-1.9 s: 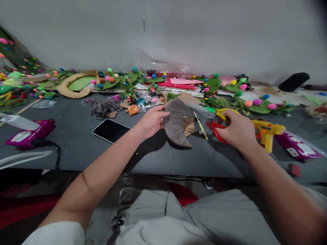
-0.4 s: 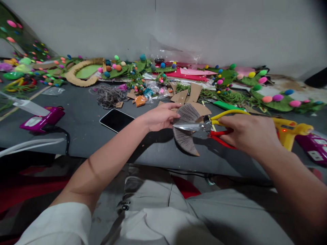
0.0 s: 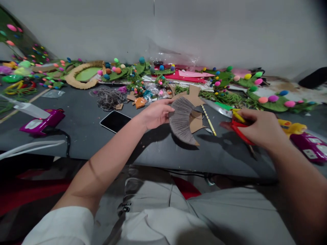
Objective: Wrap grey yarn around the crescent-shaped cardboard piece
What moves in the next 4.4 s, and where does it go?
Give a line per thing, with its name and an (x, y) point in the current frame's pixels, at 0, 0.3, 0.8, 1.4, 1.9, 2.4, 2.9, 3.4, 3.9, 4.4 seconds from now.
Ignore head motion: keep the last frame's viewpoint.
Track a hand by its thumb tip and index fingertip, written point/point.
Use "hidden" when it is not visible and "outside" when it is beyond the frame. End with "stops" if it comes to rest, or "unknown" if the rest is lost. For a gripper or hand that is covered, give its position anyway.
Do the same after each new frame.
yarn-wrapped cardboard crescent: (181, 119) (178, 110) (181, 109) (182, 114) (176, 116) (175, 117) (175, 118) (176, 114) (172, 107) (170, 106)
red and yellow handled scissors: (233, 118) (239, 116) (224, 118) (218, 119) (225, 117) (221, 118) (219, 120) (222, 116) (223, 117) (228, 120)
left hand: (175, 111)/(181, 103) (170, 106)/(177, 99) (176, 107)/(178, 99) (177, 109)/(179, 99) (184, 104)/(180, 101) (185, 112)/(181, 104) (186, 108)/(181, 104) (183, 104)/(181, 103) (169, 93)/(171, 95) (166, 91)/(167, 94)
right hand: (222, 124)/(241, 125) (229, 123)/(244, 126) (218, 125)/(235, 126) (220, 127)/(234, 127) (223, 126)/(236, 125) (219, 127)/(228, 124) (221, 128)/(229, 125) (221, 124)/(229, 122) (224, 125)/(227, 123) (228, 126)/(233, 124)

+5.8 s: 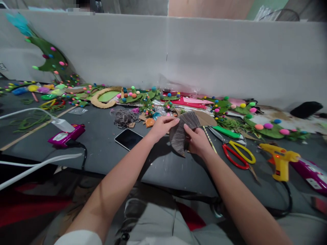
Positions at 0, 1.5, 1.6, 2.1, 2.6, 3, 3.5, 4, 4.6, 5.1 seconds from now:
yarn-wrapped cardboard crescent: (180, 131) (177, 132) (177, 129) (176, 129) (178, 128) (181, 128) (185, 125) (180, 118) (177, 130) (178, 129)
left hand: (181, 120)/(179, 124) (182, 118)/(181, 119) (182, 117)/(181, 118) (182, 116)/(182, 116) (181, 116)/(179, 115) (180, 117)/(178, 116) (181, 119)/(181, 122) unknown
right hand: (183, 125)/(180, 127) (174, 135)/(175, 133) (174, 134)/(175, 134) (175, 132)/(176, 134) (176, 132)/(177, 135) (178, 131)/(178, 132) (184, 125)/(182, 126) (202, 117)/(201, 117) (187, 129)/(185, 131) (184, 125)/(183, 124)

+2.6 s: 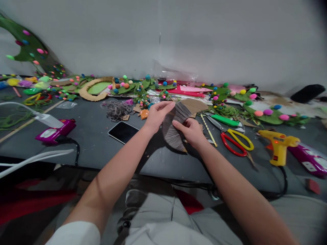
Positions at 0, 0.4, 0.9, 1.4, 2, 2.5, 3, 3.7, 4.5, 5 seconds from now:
yarn-wrapped cardboard crescent: (175, 118) (177, 117) (181, 115) (175, 107) (173, 120) stops
left hand: (177, 104)/(175, 104) (176, 106)/(174, 105) (177, 108)/(177, 112) unknown
right hand: (172, 122)/(174, 125) (174, 121)/(175, 122) (180, 114)/(179, 116) (200, 104)/(199, 105) (184, 118)/(182, 121) (180, 115)/(180, 113) (182, 115)/(181, 116) (183, 114)/(181, 117) (178, 115)/(177, 115) (180, 115)/(178, 114)

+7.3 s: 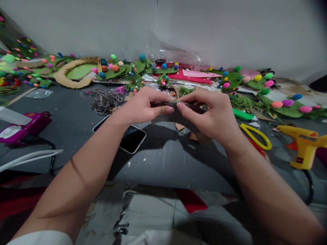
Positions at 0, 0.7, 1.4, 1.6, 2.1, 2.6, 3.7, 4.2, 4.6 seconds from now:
yarn-wrapped cardboard crescent: (176, 113) (177, 110) (179, 109) (180, 108) (179, 109) (180, 108) (180, 116) (180, 119) (180, 120)
left hand: (176, 112)/(170, 114) (178, 111)/(170, 113) (178, 108)/(171, 109) (179, 105)/(173, 108) (179, 107)/(170, 110) (179, 106)/(173, 109) (181, 110)/(176, 113) (182, 111)/(177, 114) (182, 113)/(177, 115)
right hand: (179, 106)/(179, 109) (176, 109)/(176, 108) (186, 100)/(184, 102) (189, 98)/(188, 101) (184, 103)/(182, 98) (186, 101)/(184, 100) (192, 111)/(189, 110) stops

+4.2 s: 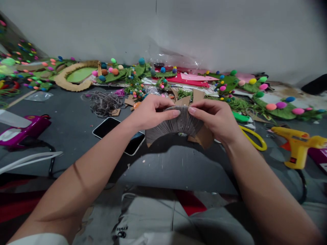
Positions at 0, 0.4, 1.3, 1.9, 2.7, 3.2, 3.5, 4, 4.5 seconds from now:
left hand: (180, 114)/(175, 117) (180, 116)/(175, 117) (178, 115)/(174, 116) (178, 116)/(175, 117) (178, 114)/(174, 116) (178, 111)/(174, 114) stops

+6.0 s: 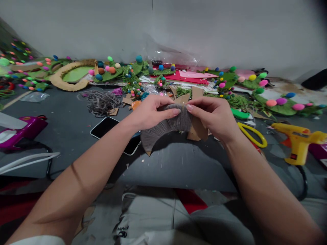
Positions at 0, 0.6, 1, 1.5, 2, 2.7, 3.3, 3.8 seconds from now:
yarn-wrapped cardboard crescent: (172, 120) (172, 121) (172, 126) (171, 123) (171, 123) (176, 99) stops
left hand: (180, 112)/(179, 112) (181, 114)/(178, 115) (184, 118)/(179, 122) (182, 116)/(180, 117) (182, 113)/(178, 114) (176, 96)/(180, 93) (170, 100)/(178, 94) (170, 98)/(177, 93)
right hand: (188, 107)/(186, 107) (188, 109)/(189, 108) (185, 109)/(185, 110) (188, 112)/(187, 111) (187, 109)/(187, 108) (191, 109)/(184, 102) (194, 114)/(184, 103) (193, 113)/(183, 102)

